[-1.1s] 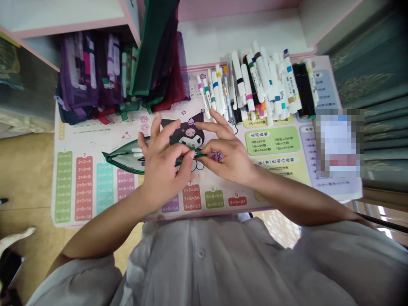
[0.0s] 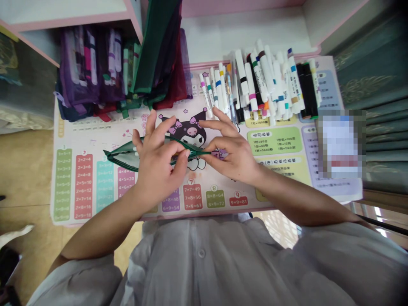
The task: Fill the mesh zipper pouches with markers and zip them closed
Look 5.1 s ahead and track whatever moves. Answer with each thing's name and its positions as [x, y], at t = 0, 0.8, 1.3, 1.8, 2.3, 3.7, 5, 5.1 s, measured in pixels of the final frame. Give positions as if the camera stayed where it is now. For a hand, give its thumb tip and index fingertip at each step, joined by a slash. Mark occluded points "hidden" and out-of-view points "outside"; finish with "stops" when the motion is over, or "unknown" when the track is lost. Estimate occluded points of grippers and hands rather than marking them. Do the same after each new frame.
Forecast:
green mesh zipper pouch: [153, 156] [156, 153] [159, 152] [161, 152] [166, 150] [174, 149] stops
left hand: [187, 152]/[182, 161] [182, 151]/[177, 159] [182, 151]/[176, 159] [181, 150]/[176, 158] [176, 149]/[175, 156] [168, 146]/[167, 152] [158, 145]/[158, 150] [156, 143]/[156, 150]
right hand: [199, 159]/[207, 157] [201, 159]/[210, 157] [202, 159]/[211, 157] [203, 157]/[213, 157] [205, 157]/[217, 158] [208, 155]/[221, 155] [214, 152]/[224, 153] [216, 151]/[225, 154]

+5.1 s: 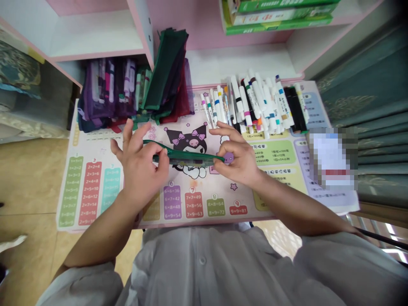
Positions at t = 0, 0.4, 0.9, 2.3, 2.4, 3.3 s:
left hand: [163, 153]/[162, 158] [160, 151]/[157, 157] [156, 150]/[153, 156] [141, 142]/[138, 148] [142, 142]/[138, 148] [134, 138]/[130, 144]
right hand: [216, 161]/[224, 163] [216, 160]/[224, 163] [217, 159]/[225, 162] [222, 156]/[229, 159] stops

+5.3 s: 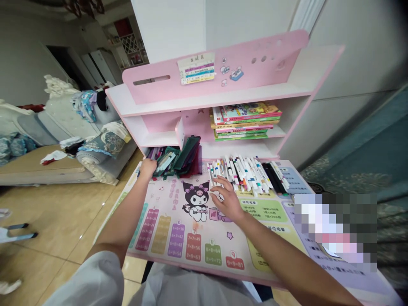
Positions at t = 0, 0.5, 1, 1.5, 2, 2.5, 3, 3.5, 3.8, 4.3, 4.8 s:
green mesh zipper pouch: [186, 153] [186, 153] [186, 153] [187, 154] [186, 174] [185, 186] stops
right hand: [212, 192]/[211, 192] [211, 195]/[209, 194] [211, 195]/[208, 195] [210, 194]/[209, 194] [212, 190]/[220, 176] [205, 197]/[208, 197] [207, 200]/[211, 202] stops

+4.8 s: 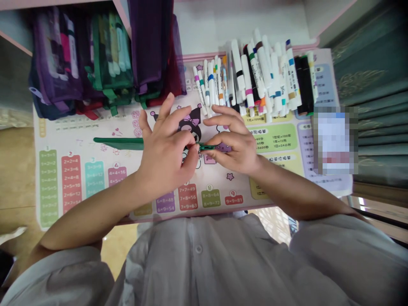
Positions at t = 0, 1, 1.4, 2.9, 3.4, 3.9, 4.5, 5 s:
green mesh zipper pouch: [153, 144] [155, 145] [159, 145] [172, 145] stops
left hand: [197, 146]/[195, 151] [190, 144]/[192, 149] [188, 142]/[188, 149] [179, 138]/[180, 144] [172, 138]/[171, 144] [163, 141]/[162, 147] [155, 141]/[155, 148] [150, 142]/[148, 150]
right hand: [203, 153]/[208, 149] [203, 153]/[208, 147] [205, 151]/[211, 144] [211, 145]/[219, 141] stops

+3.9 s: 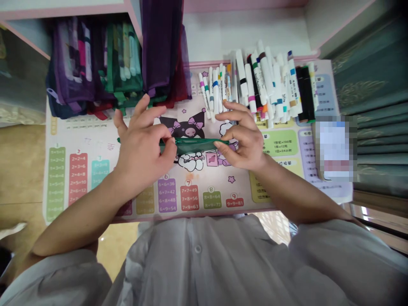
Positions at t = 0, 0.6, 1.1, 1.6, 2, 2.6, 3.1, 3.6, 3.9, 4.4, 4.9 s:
left hand: [169, 141]/[168, 147] [162, 142]/[162, 148] [157, 142]/[154, 150] [147, 149]/[151, 149] [145, 147]/[148, 147] [139, 139]/[135, 146] [133, 135]/[129, 142] [130, 134]/[124, 137] [127, 134]/[122, 136] [123, 131]/[117, 135] [121, 129]/[115, 132]

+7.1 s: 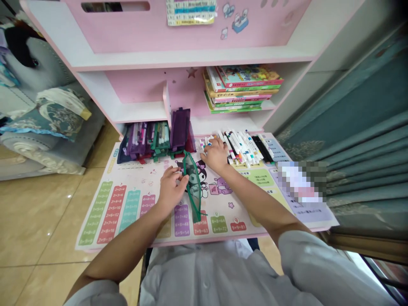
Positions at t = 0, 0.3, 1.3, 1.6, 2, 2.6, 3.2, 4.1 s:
white marker with dark band: hidden hidden hidden hidden hidden hidden [200, 156] [189, 171]
right hand: [202, 154]/[204, 152] [203, 154]/[204, 150] [189, 179]/[190, 178] [187, 181]/[190, 181] [208, 152]/[210, 154] [208, 155]/[212, 153] [204, 168]/[204, 170] [191, 174]/[194, 176]

